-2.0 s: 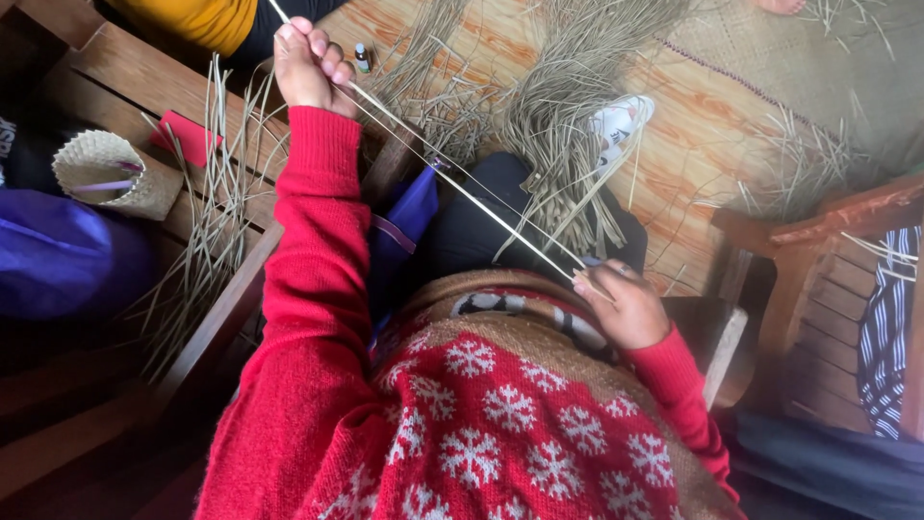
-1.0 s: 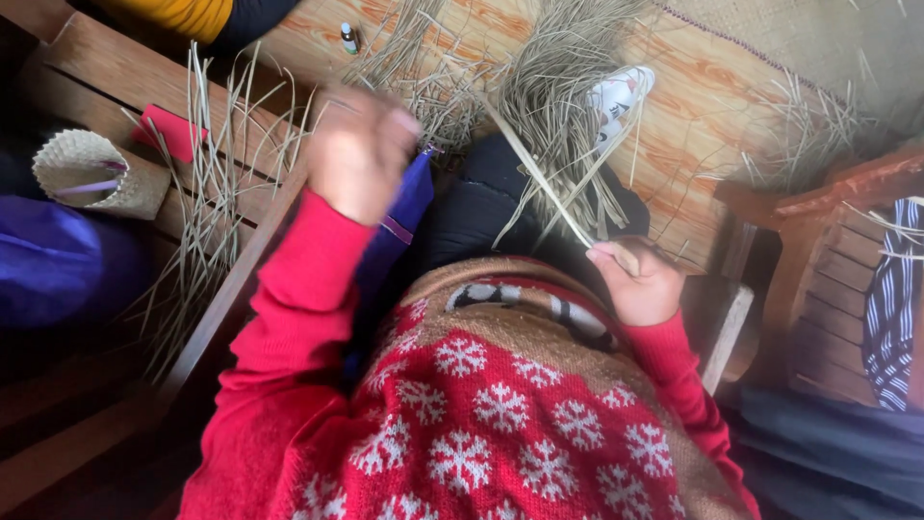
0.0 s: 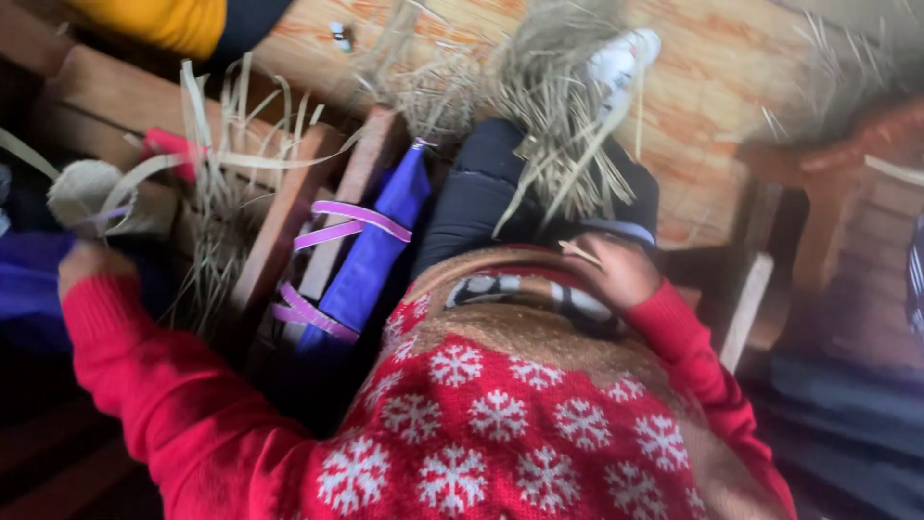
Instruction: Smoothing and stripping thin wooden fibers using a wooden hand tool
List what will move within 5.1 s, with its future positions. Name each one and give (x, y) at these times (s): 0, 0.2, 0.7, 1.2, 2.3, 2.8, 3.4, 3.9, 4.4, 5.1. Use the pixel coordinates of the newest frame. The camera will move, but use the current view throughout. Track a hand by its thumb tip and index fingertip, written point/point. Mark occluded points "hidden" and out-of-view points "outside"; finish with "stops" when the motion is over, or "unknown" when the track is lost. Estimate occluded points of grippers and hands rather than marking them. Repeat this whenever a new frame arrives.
flat wooden scraping tool: (580, 254) (582, 254) (600, 252) (599, 252) (677, 179) (660, 126) (686, 82) (703, 141) (604, 162) (676, 136)
long pale fiber strip: (137, 173) (185, 235) (253, 201) (252, 105) hidden hidden hidden hidden hidden hidden
long pale fiber strip: hidden hidden hidden (651, 123) (651, 123) (639, 117) (659, 78) (650, 94) (584, 176) (602, 158)
left hand: (101, 207)/(85, 204) (130, 235)/(116, 240) (222, 204)/(219, 175) (176, 119)/(159, 133) (490, 211)/(485, 211) (489, 218)/(484, 223) (572, 153)/(582, 99) (588, 140)/(595, 150) (580, 185)/(576, 185) (545, 187)/(542, 202)
right hand: (565, 258)/(574, 250) (570, 259)/(579, 254) (589, 258)/(609, 267) (589, 257)/(609, 268) (648, 187)/(648, 194) (651, 130)/(653, 114) (661, 61)/(651, 60) (699, 101)/(681, 103) (587, 155)/(600, 149) (674, 92)/(656, 103)

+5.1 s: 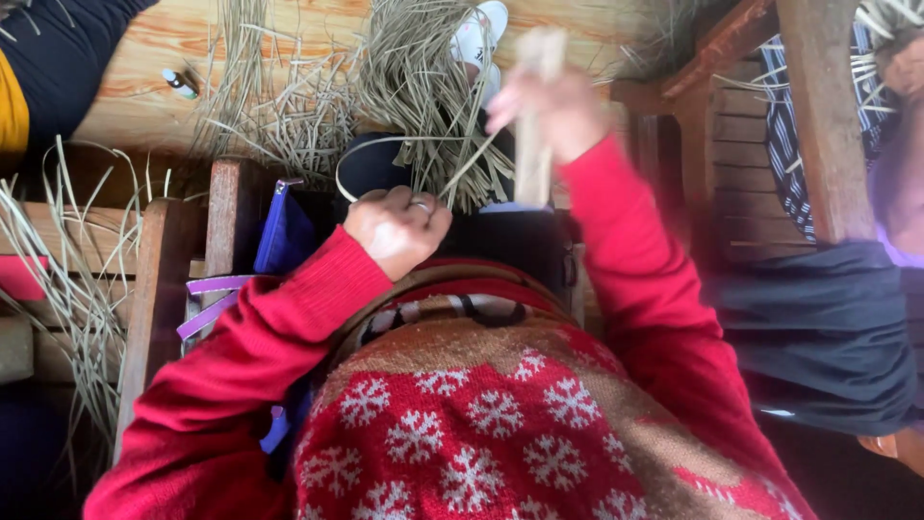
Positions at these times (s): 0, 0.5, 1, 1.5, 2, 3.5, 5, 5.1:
flat wooden scraping tool: (537, 116) (530, 89) (460, 187) (508, 170) (597, 92) (526, 179) (452, 128) (411, 187)
long pale fiber strip: (469, 162) (479, 174) (413, 197) (453, 178) (469, 208) (569, 29) (429, 177) (406, 207)
left hand: (424, 205)/(426, 221) (428, 233)/(430, 247) (452, 223)/(453, 230) (444, 200)/(431, 218) (419, 237)/(411, 262) (421, 174)/(418, 183) (396, 191)/(406, 197) (410, 195)/(413, 207)
right hand: (521, 74)/(508, 88) (519, 80)/(538, 119) (433, 173)/(460, 179) (501, 124)/(489, 143) (576, 83)/(584, 104) (505, 174)/(497, 186) (443, 103)/(441, 122) (385, 168)/(419, 191)

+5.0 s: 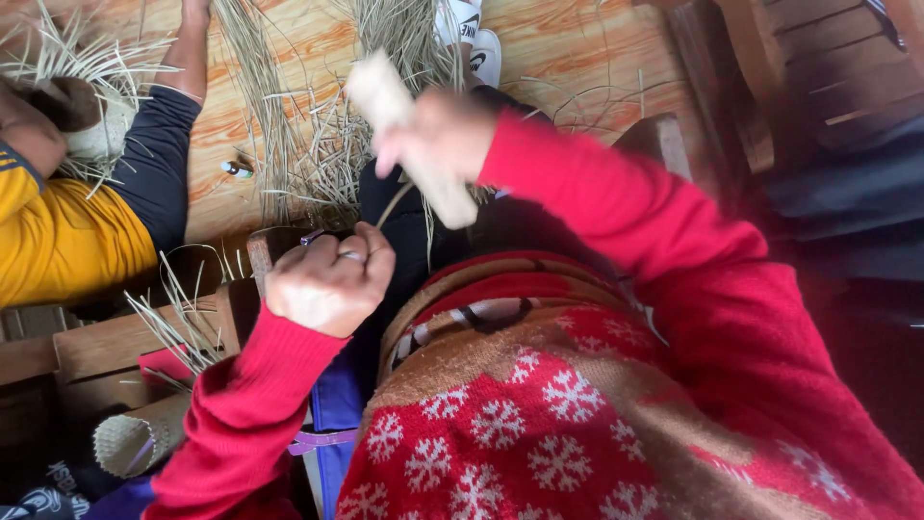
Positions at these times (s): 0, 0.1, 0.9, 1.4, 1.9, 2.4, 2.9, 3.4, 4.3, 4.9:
flat wooden scraping tool: (411, 140) (392, 212) (425, 120) (458, 82) (354, 184) (542, 38) (402, 213) (495, 45) (394, 157) (418, 103)
long pale fiber strip: (393, 202) (380, 237) (360, 182) (308, 184) (369, 222) (403, 180) (392, 240) (408, 176) (362, 201) (318, 192)
left hand: (354, 233)/(364, 236) (367, 233)/(375, 242) (334, 235)/(334, 245) (175, 280)/(183, 286) (359, 228)/(369, 235) (256, 298)/(261, 296) (384, 238)/(380, 268) (307, 258)/(289, 314) (339, 228)/(336, 237) (210, 224)/(181, 194)
right hand: (392, 121)/(400, 138) (360, 205)/(402, 211) (414, 106)/(409, 113) (426, 91)/(443, 111) (362, 199)/(380, 192) (524, 36)/(547, 65) (374, 198)/(408, 218) (479, 67)/(498, 99) (369, 146)/(377, 158) (411, 110)/(415, 130)

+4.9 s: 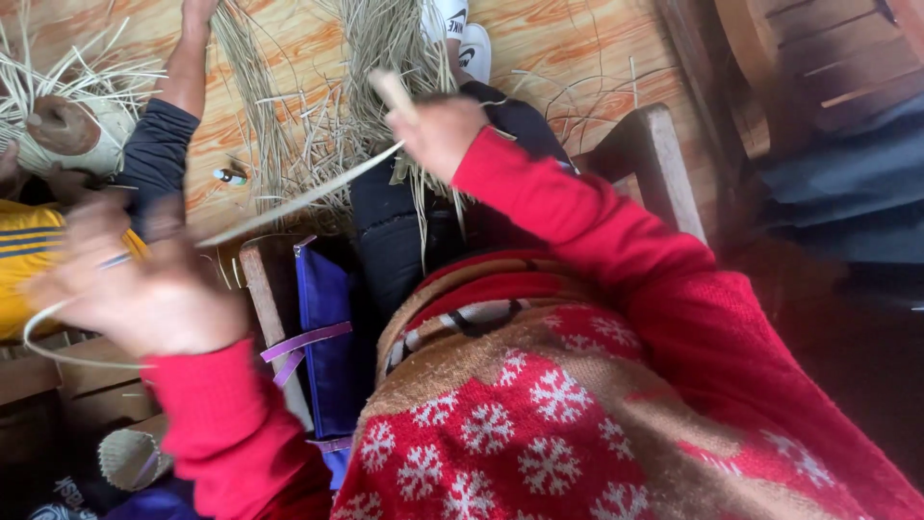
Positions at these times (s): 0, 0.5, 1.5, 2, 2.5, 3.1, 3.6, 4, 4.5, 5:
flat wooden scraping tool: (400, 104) (406, 103) (447, 76) (396, 86) outside (370, 59) outside (431, 110) (434, 106) outside
long pale fiber strip: (303, 199) (367, 190) (369, 165) (326, 153) (242, 98) (331, 147) (239, 82) (380, 147) (386, 145) (377, 109)
left hand: (195, 236)/(163, 208) (321, 245)/(327, 249) (313, 229)/(315, 244) (180, 254)/(151, 256) (76, 403)/(73, 376) (291, 186)/(281, 235) (13, 312)/(8, 273) (340, 174)/(344, 170) (353, 170)/(363, 164) (178, 222)/(184, 225)
right hand: (394, 111)/(399, 131) (399, 115)/(423, 145) (407, 73)/(408, 45) (371, 67)/(395, 103) (571, 4)/(598, 28) (355, 78)/(364, 85) outside (405, 103)/(412, 128) (392, 97)/(405, 133) outside/(619, 6)

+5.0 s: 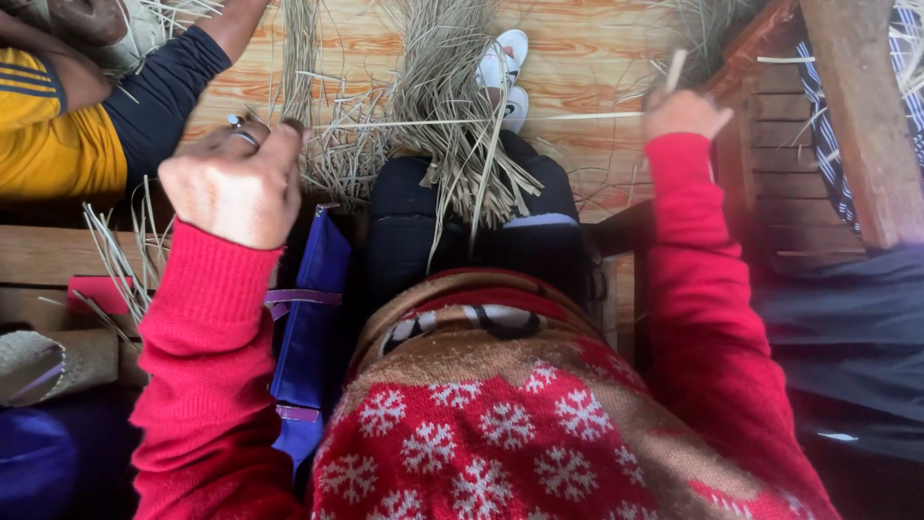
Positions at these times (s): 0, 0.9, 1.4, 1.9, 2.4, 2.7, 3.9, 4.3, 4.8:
flat wooden scraping tool: (674, 72) (639, 73) (576, 142) (552, 132) (524, 136) (518, 157) (533, 215) (542, 220) (550, 214)
long pale fiber strip: (469, 120) (454, 154) (462, 145) (444, 124) (437, 144) (397, 133) (384, 183) (370, 187) (366, 185)
left hand: (282, 137)/(287, 142) (389, 169)/(403, 158) (372, 167)/(377, 165) (312, 101)/(298, 136) (367, 140)/(379, 134) (266, 108)/(279, 103) (207, 109)/(226, 102) (159, 111)/(172, 98) (129, 119)/(152, 106)
right hand: (659, 78)/(666, 125) (620, 88)/(598, 93) (553, 124)/(566, 150) (539, 105)/(538, 145) (506, 121)/(487, 144) (496, 158)/(494, 160) (518, 227)/(519, 227) (530, 231)/(531, 234) (530, 222)/(530, 225)

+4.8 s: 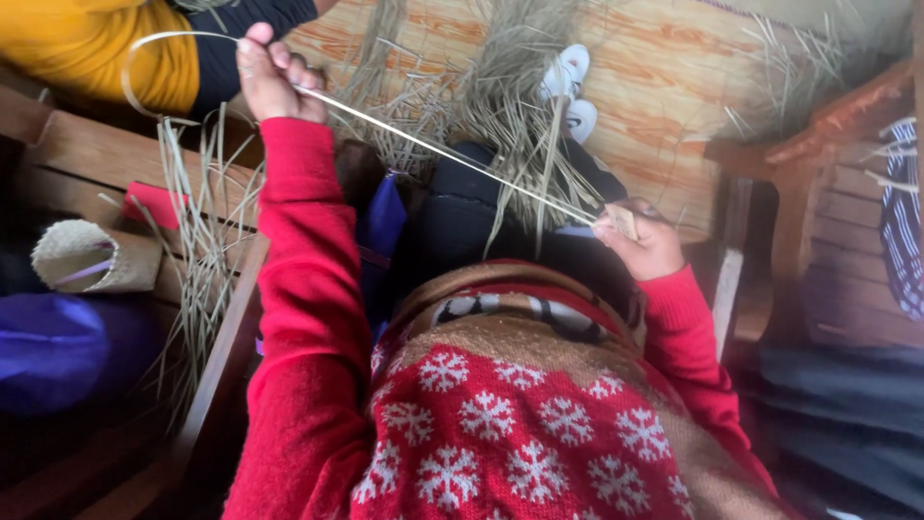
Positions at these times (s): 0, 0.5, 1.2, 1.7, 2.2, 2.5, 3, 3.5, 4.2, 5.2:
flat wooden scraping tool: (622, 224) (647, 211) (601, 239) (608, 252) (628, 222) (649, 268) hidden hidden hidden hidden
long pale fiber strip: (448, 155) (555, 152) (107, 122) (195, 264) hidden hidden hidden hidden hidden hidden
small metal cutting blade: hidden hidden hidden hidden hidden hidden hidden (613, 259) hidden (637, 248)
left hand: (240, 39)/(263, 32) (526, 187)/(526, 210) (103, 183)/(87, 171) (167, 277)/(147, 289) (412, 212)/(417, 196) (536, 252)/(547, 242) (523, 263)/(534, 257) (519, 232)/(512, 228) (442, 255)/(448, 232) (439, 225)/(433, 219)
right hand: (599, 228)/(598, 230) (608, 209)/(614, 210) (574, 251)/(574, 238) (589, 263)/(592, 250) (604, 215)/(604, 209) (632, 255)/(645, 255) (612, 256)/(614, 261) (607, 311)/(618, 286) (631, 316)/(634, 303) (625, 296)/(644, 280)

